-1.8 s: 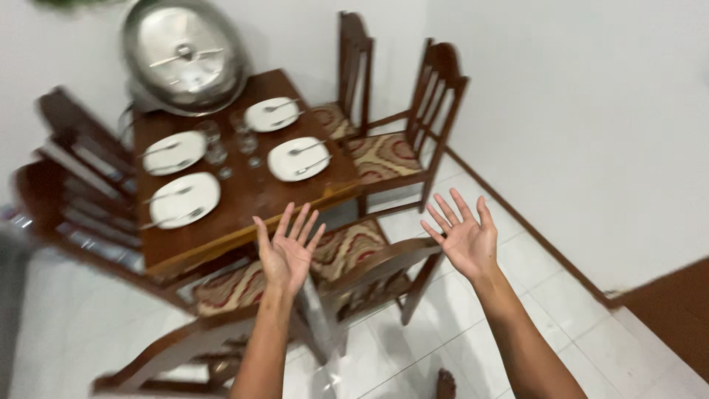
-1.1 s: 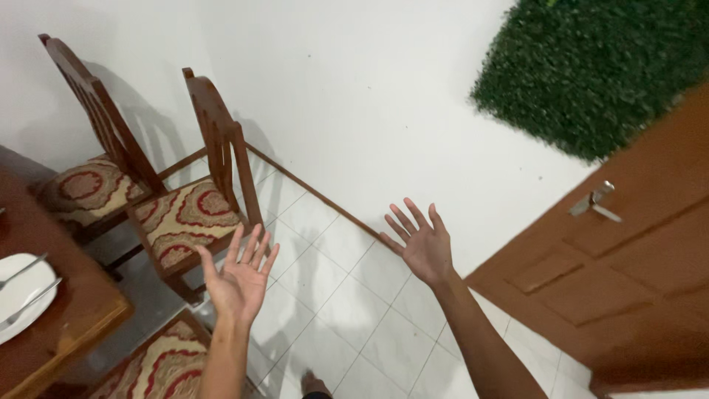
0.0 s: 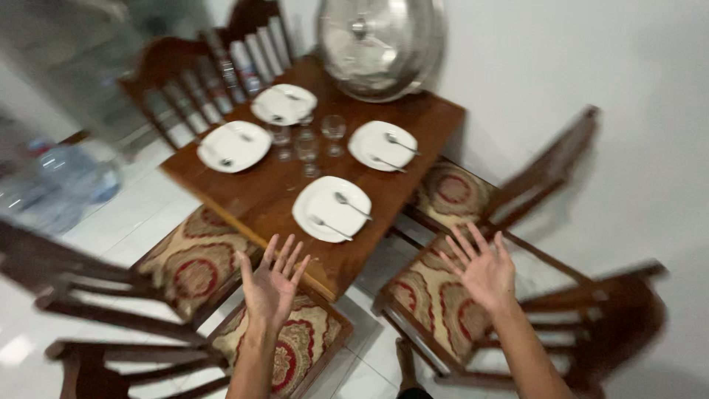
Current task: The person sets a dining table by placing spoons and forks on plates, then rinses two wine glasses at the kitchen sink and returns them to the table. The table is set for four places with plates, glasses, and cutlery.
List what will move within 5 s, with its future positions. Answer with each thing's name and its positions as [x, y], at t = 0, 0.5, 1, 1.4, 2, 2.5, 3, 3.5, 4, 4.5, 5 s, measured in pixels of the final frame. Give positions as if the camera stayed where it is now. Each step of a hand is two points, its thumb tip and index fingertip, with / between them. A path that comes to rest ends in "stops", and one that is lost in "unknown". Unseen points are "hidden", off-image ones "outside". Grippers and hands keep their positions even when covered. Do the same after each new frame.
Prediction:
clear wine glass: [308, 152] [308, 152] [308, 152] [308, 152] [306, 147] [300, 143] [230, 161] outside outside outside outside
clear wine glass: [333, 133] [333, 133] [333, 133] [333, 133] [333, 129] [332, 126] [287, 113] [110, 308] outside outside outside
left hand: [236, 253]/[275, 237] [248, 268]/[272, 243] [251, 230]/[272, 216] [307, 174]/[266, 167] [321, 154]/[294, 140] [311, 146]/[290, 135] [229, 158]/[206, 154] outside outside outside outside
right hand: [497, 231]/[466, 222] [461, 168]/[432, 172] [452, 161]/[425, 164] [374, 140]/[382, 124] [336, 139]/[337, 113] [333, 135]/[335, 114] [287, 120]/[283, 97] [89, 274]/[57, 292] outside outside outside

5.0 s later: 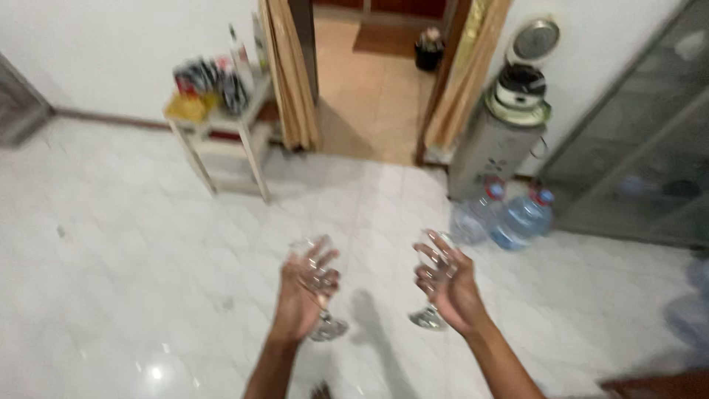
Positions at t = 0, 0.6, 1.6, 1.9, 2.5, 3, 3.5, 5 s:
clear wine glass: [317, 284] [336, 64] outside outside outside outside outside outside
clear wine glass: [436, 275] [403, 87] outside outside outside outside outside outside
left hand: [293, 249]/[327, 238] [314, 48]/[336, 56] outside outside outside outside outside outside
right hand: [455, 246]/[426, 232] [413, 70]/[402, 73] outside outside outside outside outside outside

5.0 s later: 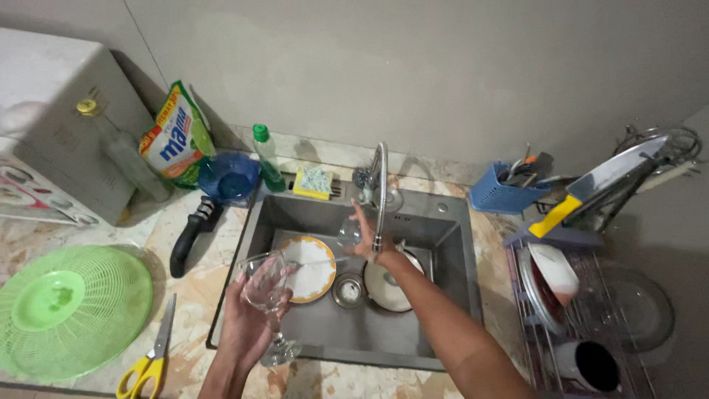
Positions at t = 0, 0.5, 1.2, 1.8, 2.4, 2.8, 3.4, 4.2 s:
clear wine glass: [268, 297] [261, 277] [262, 265] [279, 259] [287, 261] [286, 261] [278, 263] [279, 261]
clear wine glass: [369, 216] [366, 269] [365, 268] [368, 263] [370, 266] [362, 259] [369, 260] [361, 261]
left hand: [238, 272]/[274, 260] [236, 250]/[273, 243] [232, 237]/[271, 232] [257, 230]/[292, 228] [265, 234]/[301, 232] [263, 232]/[299, 229] [256, 235]/[292, 232] [257, 233]/[293, 231]
right hand: [343, 254]/[355, 200] [358, 262]/[370, 241] [352, 273]/[375, 249] [349, 273]/[384, 249] [353, 274]/[376, 251] [368, 249]/[356, 252] [395, 250]/[377, 249] [346, 270]/[377, 244]

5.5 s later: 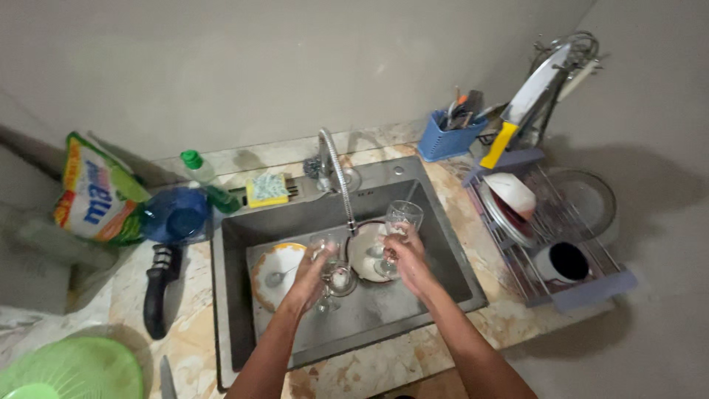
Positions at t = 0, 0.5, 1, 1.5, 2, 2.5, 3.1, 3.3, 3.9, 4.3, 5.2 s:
clear wine glass: [323, 262] [341, 257] [351, 250] [351, 256] [355, 255] [352, 237] [342, 234] [349, 239] [346, 252] [346, 245] [320, 238]
clear wine glass: [399, 231] [418, 246] [416, 240] [416, 243] [427, 245] [433, 249] [429, 252] [427, 251] [421, 251] stops
left hand: [328, 247]/[326, 241] [355, 268]/[336, 236] [364, 261]/[346, 228] [364, 263]/[347, 234] [340, 233]/[362, 249] [340, 217]/[356, 224] [340, 217]/[350, 234] [363, 234]/[357, 245] [362, 252]/[352, 250] [338, 234]/[354, 258] [340, 229]/[328, 227]
right hand: [384, 240]/[392, 227] [403, 252]/[411, 239] [400, 247]/[409, 235] [399, 248]/[408, 237] [409, 251]/[418, 239] [415, 254]/[424, 242] [412, 257]/[421, 244] [409, 258]/[418, 245] [404, 257]/[412, 246] stops

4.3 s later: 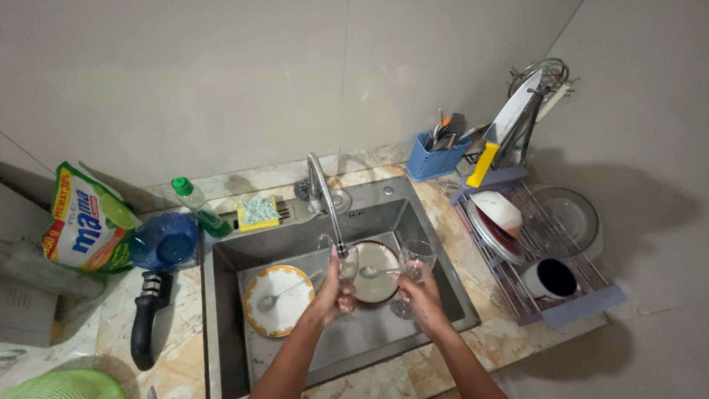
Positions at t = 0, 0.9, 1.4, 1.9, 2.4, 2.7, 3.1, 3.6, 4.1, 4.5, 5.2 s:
clear wine glass: [339, 266] [313, 259] [343, 282] [260, 303] [268, 302] [284, 300] [247, 275] [226, 261] [223, 249] [274, 297] [235, 313]
clear wine glass: [414, 270] [415, 275] [398, 272] [332, 284] [359, 276] [382, 283] [408, 237] [444, 198] [424, 199] [372, 238] [348, 214]
left hand: [331, 255]/[347, 279] [333, 250]/[321, 249] [360, 286]/[343, 263] [271, 296]/[251, 289] [265, 291]/[277, 296] [290, 289]/[292, 296] [271, 283]/[269, 289] [254, 276]/[252, 273] [256, 268]/[260, 274] [290, 316]/[295, 326] [253, 316]/[262, 322]
right hand: [398, 278]/[405, 266] [399, 282]/[406, 270] [383, 278]/[392, 261] [323, 292]/[328, 268] [347, 284]/[357, 278] [367, 271]/[372, 279] [396, 251]/[415, 233] [426, 215]/[446, 197] [395, 244]/[403, 230] [361, 256]/[364, 250] [332, 220]/[330, 217]

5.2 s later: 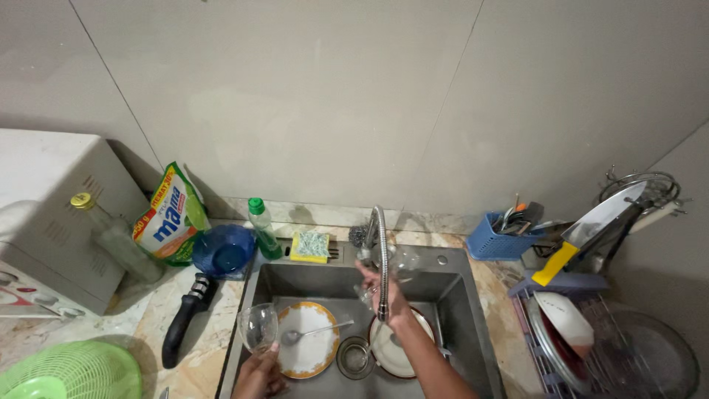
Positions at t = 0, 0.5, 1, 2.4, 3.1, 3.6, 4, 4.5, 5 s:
clear wine glass: [259, 336] [290, 329] [282, 318] hidden hidden hidden hidden hidden hidden
clear wine glass: [393, 272] [396, 256] [425, 268] hidden hidden hidden hidden hidden hidden
left hand: [275, 345]/[280, 353] [306, 337]/[303, 363] [299, 333]/[302, 342] unknown
right hand: [376, 273]/[375, 269] [372, 259]/[384, 254] [403, 268]/[414, 270] unknown

